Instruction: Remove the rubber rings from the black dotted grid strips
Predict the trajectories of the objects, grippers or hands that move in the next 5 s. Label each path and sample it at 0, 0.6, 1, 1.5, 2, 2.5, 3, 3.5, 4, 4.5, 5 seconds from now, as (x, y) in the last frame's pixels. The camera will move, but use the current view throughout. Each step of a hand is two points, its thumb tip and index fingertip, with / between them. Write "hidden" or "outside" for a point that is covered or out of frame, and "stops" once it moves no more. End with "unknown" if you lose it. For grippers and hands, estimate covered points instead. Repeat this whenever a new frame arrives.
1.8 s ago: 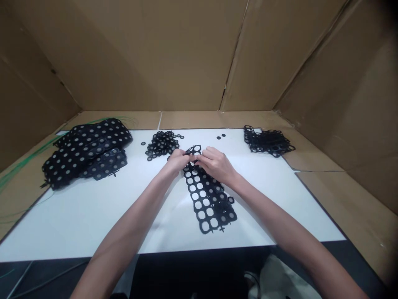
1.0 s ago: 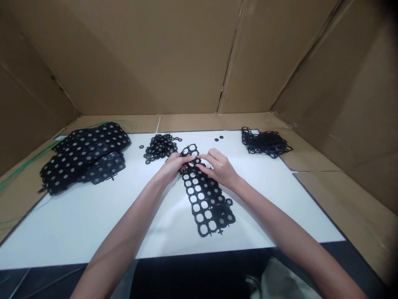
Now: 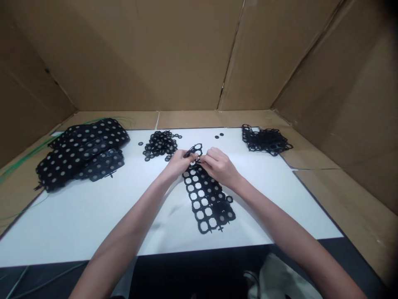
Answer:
black rubber grid strip: (206, 191) (202, 185) (201, 184) (201, 186) (202, 188) (203, 190) (203, 191) (200, 185) stops
left hand: (198, 156)/(195, 162) (191, 147)/(186, 152) (194, 152)/(187, 152) (193, 157)/(190, 153) (194, 161)/(191, 155) (195, 160)/(193, 158) (198, 162)/(192, 158) (191, 154)/(188, 152) (197, 155)/(193, 156) (201, 159)/(194, 157) (199, 160)/(196, 158)
right hand: (202, 161)/(201, 166) (223, 151)/(228, 149) (230, 190)/(221, 186) (238, 181)/(243, 183) (159, 126)/(157, 126) (200, 168)/(193, 163) (201, 165)/(199, 169) (213, 155)/(217, 152) (203, 163)/(199, 158) (203, 165)/(199, 158) (203, 166)/(199, 162)

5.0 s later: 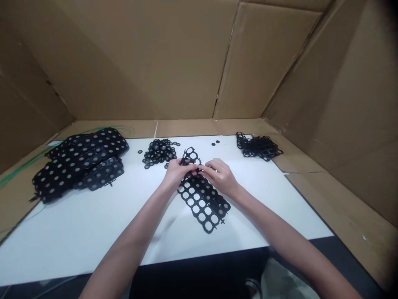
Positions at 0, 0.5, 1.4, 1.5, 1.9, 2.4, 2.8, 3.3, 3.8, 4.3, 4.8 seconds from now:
black rubber grid strip: (201, 193) (202, 195) (200, 189) (199, 192) (199, 190) (202, 194) (201, 192) (202, 181) (196, 181) stops
left hand: (199, 166)/(196, 165) (198, 172)/(194, 170) (192, 159)/(186, 160) (189, 158)/(184, 158) (194, 167)/(189, 160) (195, 165)/(190, 163) (197, 169)/(192, 164) (188, 163)/(183, 159) (187, 165)/(189, 160) (194, 164)/(194, 161) (199, 167)/(197, 163)
right hand: (202, 173)/(198, 169) (199, 175)/(201, 177) (224, 156)/(226, 159) (228, 153)/(231, 157) (207, 167)/(203, 165) (199, 173)/(195, 169) (200, 173)/(197, 171) (207, 165)/(209, 170) (212, 166)/(216, 162) (204, 168)/(199, 168) (202, 172)/(196, 165)

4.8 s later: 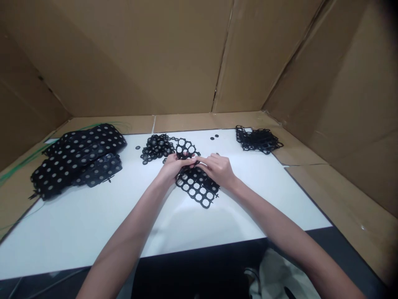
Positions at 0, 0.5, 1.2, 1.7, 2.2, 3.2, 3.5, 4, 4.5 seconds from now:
black rubber grid strip: (195, 176) (195, 177) (193, 174) (195, 176) (195, 176) (187, 173) stops
left hand: (196, 161)/(194, 158) (196, 162)/(193, 157) (190, 155)/(188, 152) (194, 162)/(189, 154) (196, 162)/(191, 158) (185, 151)/(183, 150) (192, 153)/(189, 153) (193, 158)/(190, 156) (192, 160)/(189, 155)
right hand: (200, 166)/(194, 159) (198, 165)/(197, 164) (210, 160)/(211, 155) (197, 169)/(193, 163) (198, 167)/(194, 164) (213, 154)/(216, 149) (207, 155)/(197, 154) (196, 165)/(193, 160) (198, 165)/(199, 168)

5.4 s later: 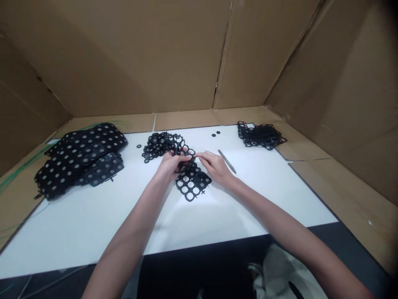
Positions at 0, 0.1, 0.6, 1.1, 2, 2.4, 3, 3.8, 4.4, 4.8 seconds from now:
black rubber grid strip: (190, 172) (190, 172) (190, 174) (192, 174) (184, 166) (190, 174) (185, 172) stops
left hand: (193, 158)/(187, 150) (193, 158)/(187, 150) (195, 158)/(191, 154) (194, 159)/(190, 154) (187, 154)/(184, 148) (200, 184)/(200, 176) (196, 178)/(196, 171) (191, 159)/(188, 157) (190, 156)/(185, 154) (180, 150)/(177, 151)
right hand: (201, 159)/(194, 161) (198, 163)/(193, 160) (198, 164)/(195, 161) (199, 163)/(200, 165) (211, 149)/(217, 148) (160, 131)/(159, 133) (148, 142)/(143, 136) (195, 165)/(189, 161) (195, 163)/(195, 167) (213, 148)/(218, 149)

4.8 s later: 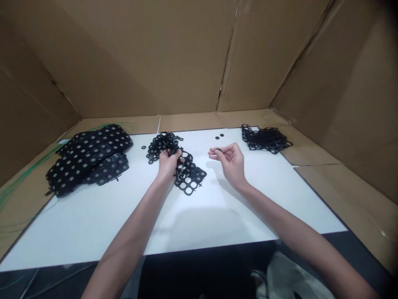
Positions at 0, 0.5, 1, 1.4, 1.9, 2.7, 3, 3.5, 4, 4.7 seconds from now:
black rubber grid strip: (188, 172) (188, 171) (195, 159) (193, 166) (193, 167) (192, 167) (195, 167) (189, 168) stops
left hand: (183, 152)/(180, 152) (188, 151)/(189, 151) unknown
right hand: (215, 151)/(221, 151) (200, 160)/(203, 167) (213, 147)/(213, 152) (204, 159)/(202, 151) (201, 163)/(199, 165) (200, 167)/(199, 170) (206, 162)/(206, 165) (211, 164)/(213, 159) (200, 166)/(197, 161) (200, 165)/(198, 165)

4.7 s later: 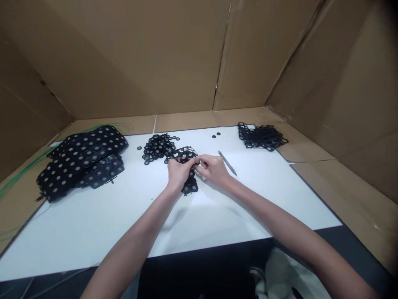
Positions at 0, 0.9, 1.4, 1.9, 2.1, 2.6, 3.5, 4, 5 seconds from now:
left hand: (196, 160)/(193, 163) (191, 152)/(190, 156) (194, 161)/(190, 162) (194, 162)/(188, 165) (186, 155)/(182, 158) (190, 153)/(187, 155) (199, 161)/(192, 161) (187, 153)/(182, 153) (194, 159)/(189, 154)
right hand: (198, 165)/(196, 165) (210, 165)/(209, 157) (198, 166)/(194, 162) (198, 167)/(195, 169) (204, 160)/(205, 162) (210, 164)/(208, 158) (201, 163)/(202, 168) (199, 162)/(201, 164) (200, 165)/(194, 160)

